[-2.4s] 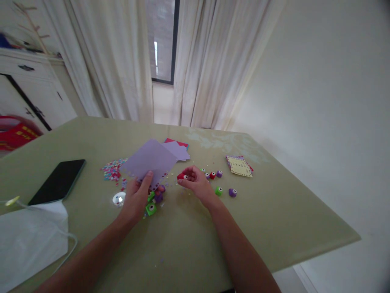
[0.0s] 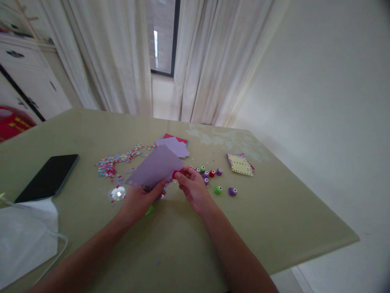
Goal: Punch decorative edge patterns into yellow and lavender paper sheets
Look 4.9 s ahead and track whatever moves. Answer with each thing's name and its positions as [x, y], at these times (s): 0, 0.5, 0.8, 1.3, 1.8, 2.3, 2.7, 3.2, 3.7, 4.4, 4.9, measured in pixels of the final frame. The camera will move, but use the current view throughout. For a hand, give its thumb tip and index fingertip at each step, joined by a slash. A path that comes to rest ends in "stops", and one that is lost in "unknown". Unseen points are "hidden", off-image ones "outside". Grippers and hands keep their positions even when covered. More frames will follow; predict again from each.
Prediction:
lavender paper sheet: [156, 168] [158, 168] [159, 169] [160, 170] [161, 170] [158, 168] [152, 165] [150, 165] [148, 163] [151, 165] [157, 170]
red craft punch: [175, 175] [175, 176] [175, 176] [175, 177] [174, 178] [175, 176] [180, 184] [166, 195] stops
purple craft punch: [206, 181] [206, 181] [206, 181] [206, 181] [206, 181] [206, 181] [206, 181] [201, 180] [195, 179] [180, 174] [181, 176]
left hand: [168, 181]/[164, 182] [168, 182]/[165, 182] [169, 182]/[166, 182] [168, 182]/[166, 186] [169, 182]/[168, 182] [168, 181]/[165, 183] [164, 179]/[163, 185] [160, 174]/[157, 184] [163, 177]/[158, 179] [166, 180]/[161, 184] [169, 183]/[166, 184]
right hand: [174, 175]/[178, 172] [174, 173]/[177, 177] [173, 175]/[176, 179] [173, 174]/[176, 179] [172, 176]/[176, 180] [175, 173]/[177, 177] [170, 186]/[176, 187] [192, 175]/[195, 174] [194, 182]/[192, 177] [174, 176]/[178, 176] [177, 173]/[183, 184]

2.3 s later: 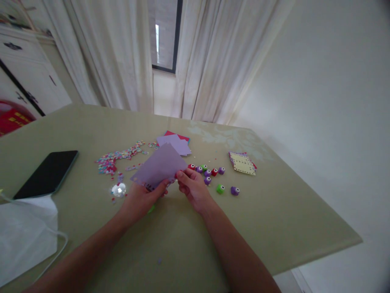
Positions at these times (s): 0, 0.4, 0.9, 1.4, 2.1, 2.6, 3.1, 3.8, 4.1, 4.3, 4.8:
lavender paper sheet: [160, 166] [153, 163] [152, 163] [150, 161] [153, 163] [159, 168] [159, 168] [156, 165] [155, 164] stops
red craft punch: [177, 175] [182, 183] [168, 193] stops
purple craft punch: [207, 181] [207, 181] [202, 179] [198, 177] [184, 172] [184, 174] [183, 175] [185, 174] [181, 184] [178, 189] [175, 191]
left hand: [170, 179]/[167, 181] [166, 177]/[165, 183] [161, 172]/[158, 182] [165, 175]/[160, 177] [168, 178]/[163, 182] stops
right hand: [177, 172]/[179, 175] [171, 184]/[178, 185] [194, 173]/[197, 172] [196, 180]/[194, 175] [176, 174]/[181, 174] [179, 171]/[185, 182] [178, 172]/[184, 182] [184, 168]/[186, 178] [179, 177]/[185, 181] [168, 191]/[169, 193] [190, 174]/[187, 169]

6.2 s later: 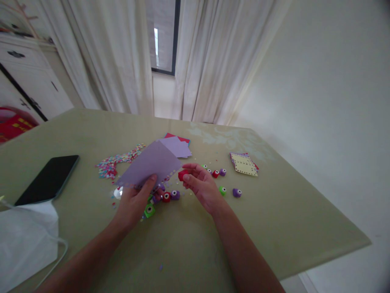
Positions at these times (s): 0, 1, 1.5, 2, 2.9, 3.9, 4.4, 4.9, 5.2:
lavender paper sheet: [151, 164] [156, 170] [155, 169] [157, 171] [159, 171] [159, 172] [159, 172] [155, 170] [151, 167]
red craft punch: [183, 175] [185, 170] [182, 172] [182, 173] [183, 174] [183, 174] [182, 174] [183, 173] [194, 168]
left hand: [158, 175]/[156, 184] [162, 179]/[160, 187] [164, 180]/[162, 189] [168, 182]/[165, 184] [168, 182]/[165, 185] [170, 182]/[165, 186] [170, 183]/[166, 187] [168, 181]/[163, 186] [166, 181]/[161, 190]
right hand: [183, 177]/[184, 168] [185, 171]/[183, 167] [184, 172]/[183, 169] [182, 173]/[182, 173] [181, 174]/[182, 176] [181, 174]/[184, 177] [181, 174]/[185, 178] [182, 174]/[182, 171] [194, 164]/[192, 167]

